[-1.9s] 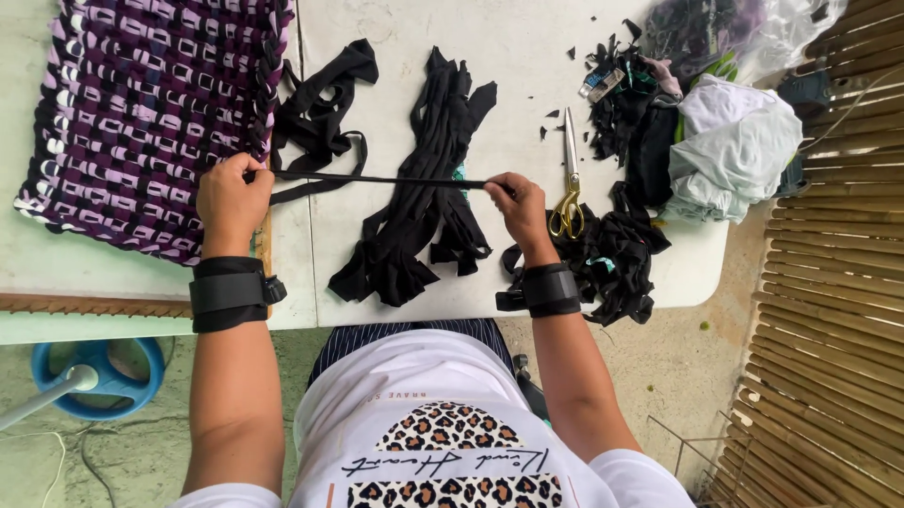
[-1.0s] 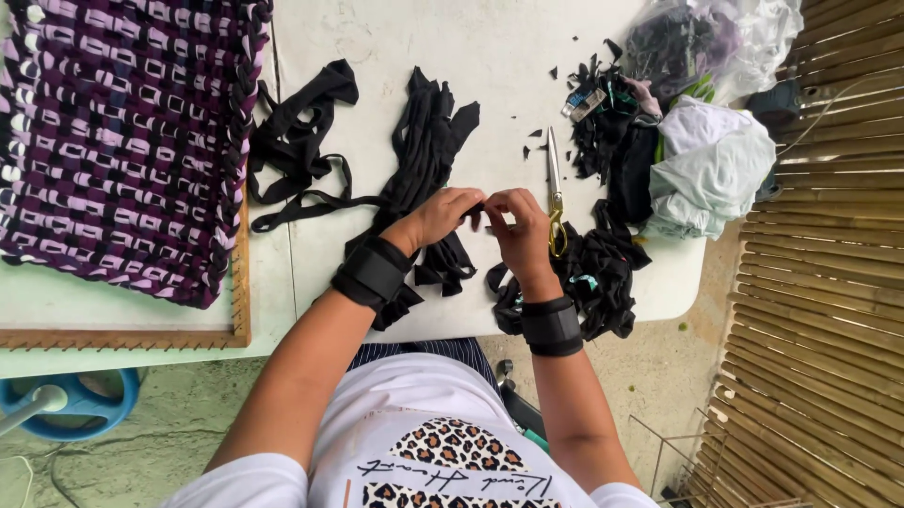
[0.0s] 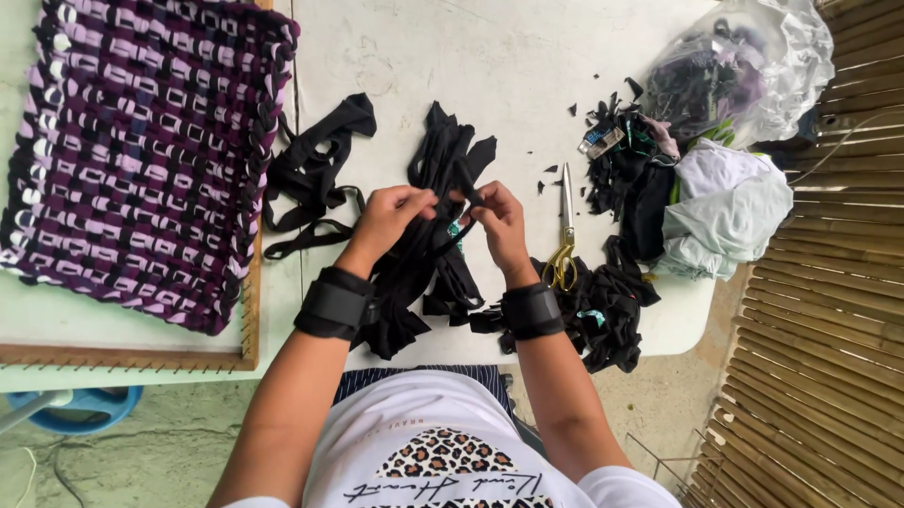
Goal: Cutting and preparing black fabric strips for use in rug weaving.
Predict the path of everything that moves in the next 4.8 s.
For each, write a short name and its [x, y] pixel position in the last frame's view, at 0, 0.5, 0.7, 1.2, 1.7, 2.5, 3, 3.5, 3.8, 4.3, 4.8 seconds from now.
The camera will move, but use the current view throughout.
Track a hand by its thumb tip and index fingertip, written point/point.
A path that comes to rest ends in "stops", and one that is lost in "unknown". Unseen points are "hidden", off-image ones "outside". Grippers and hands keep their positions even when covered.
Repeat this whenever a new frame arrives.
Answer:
long tangled black fabric strip: [311, 181] [305, 188] [333, 197] [326, 200] [327, 208] [321, 209] [323, 201] [335, 201] stops
short black fabric strip: [459, 230] [431, 218] [429, 227] [486, 259] [474, 293] [467, 298] [467, 290] [477, 289] [478, 291] [484, 300] [488, 303]
left hand: [427, 197]/[429, 206] [390, 173]/[388, 171] [336, 163]/[337, 161] [437, 234]/[429, 229] [454, 259]/[449, 234] [435, 238]/[436, 241] [440, 242]/[439, 230] [437, 249]/[446, 243] [456, 256]/[460, 245] [461, 276]/[459, 218] [470, 247]/[466, 240]
right hand: [477, 209]/[482, 205] [472, 268]/[470, 254] [504, 282]/[504, 282] [470, 268]/[476, 237] [459, 241]/[453, 240] [445, 251]/[440, 235] [458, 235]/[457, 235] [483, 229]/[478, 230] [483, 236]/[479, 239] [460, 251]/[459, 250] [485, 239]/[482, 238]

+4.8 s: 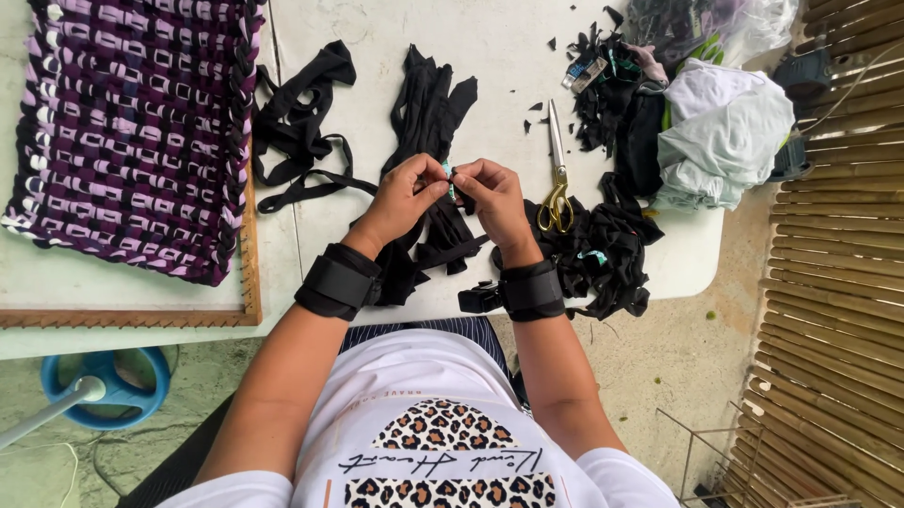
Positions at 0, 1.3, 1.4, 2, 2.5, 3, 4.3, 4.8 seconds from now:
left hand: [446, 186]/[441, 179] [432, 186]/[430, 185] [429, 185]/[426, 183] [428, 186]/[430, 187] [433, 198]/[430, 194] [439, 193]/[438, 197] [439, 171]/[444, 175] [455, 193]/[454, 190]
right hand: [459, 176]/[457, 176] [439, 190]/[441, 184] [438, 192]/[438, 186] [436, 196]/[439, 192] [447, 192]/[449, 193] [449, 186]/[446, 184] [444, 202]/[444, 196] [462, 185]/[462, 182]

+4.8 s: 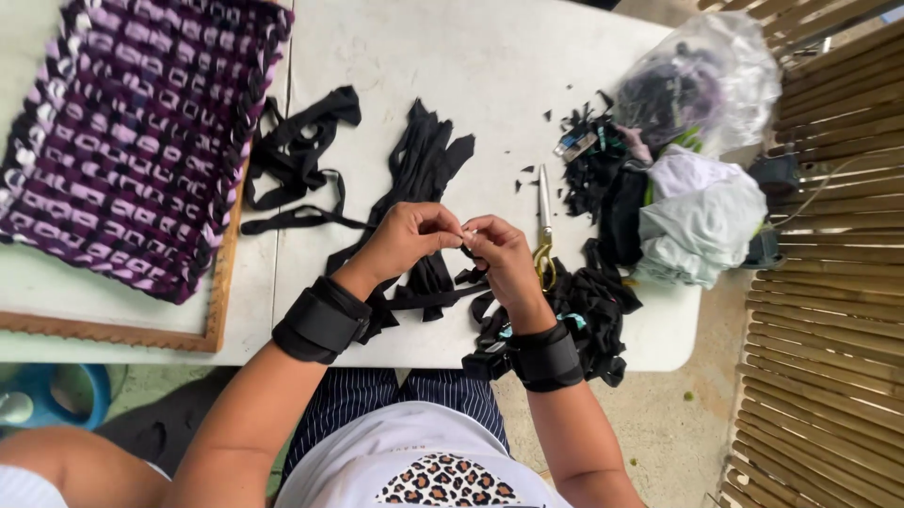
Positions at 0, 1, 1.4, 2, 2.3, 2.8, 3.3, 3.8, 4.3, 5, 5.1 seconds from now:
left hand: [459, 240]/[458, 238] [451, 241]/[447, 235] [441, 213]/[439, 214] [440, 212]/[439, 209] [440, 215]/[443, 219] [447, 224]/[445, 227] [446, 221]/[441, 221] [442, 231]/[439, 233] [446, 230]/[439, 229] [453, 227]/[451, 226] [452, 223]/[448, 222]
right hand: [466, 234]/[466, 231] [461, 231]/[460, 224] [447, 221]/[448, 214] [451, 219]/[449, 215] [453, 223]/[451, 214] [452, 229]/[457, 223] [454, 227]/[456, 221] [449, 239]/[454, 234] [451, 234]/[460, 234] [470, 233]/[470, 232] [467, 234]/[466, 233]

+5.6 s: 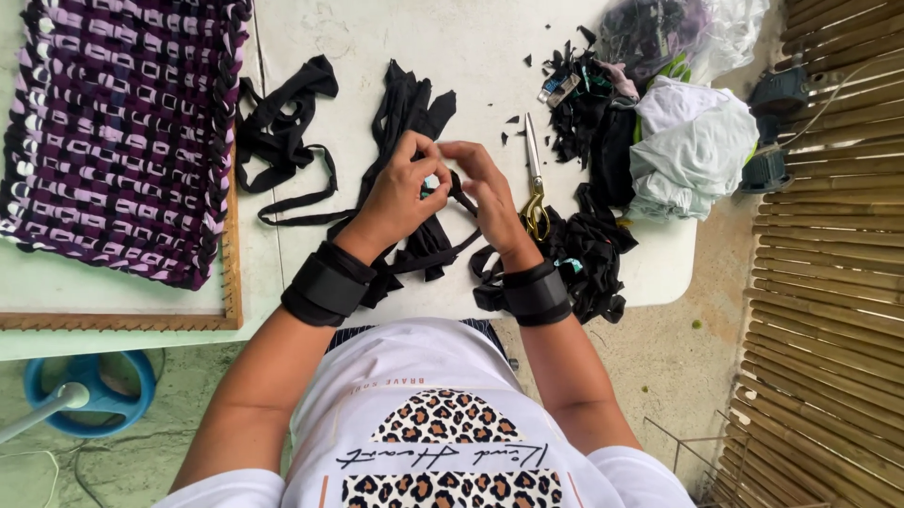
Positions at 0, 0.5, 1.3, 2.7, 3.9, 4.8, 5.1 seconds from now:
short black fabric strip: [455, 251] [447, 250] [450, 252] [449, 251] [455, 250] [482, 226] [485, 226]
left hand: [445, 189]/[441, 185] [433, 197]/[425, 199] [450, 216]/[455, 204] [436, 209]/[422, 222] [445, 217]/[440, 223] [442, 191]/[443, 182] [467, 181]/[470, 174]
right hand: [462, 178]/[445, 152] [439, 203]/[442, 218] [456, 181]/[449, 176] [436, 205]/[433, 221] [448, 222]/[459, 220] [523, 218]/[535, 202] [533, 218]/[540, 190]

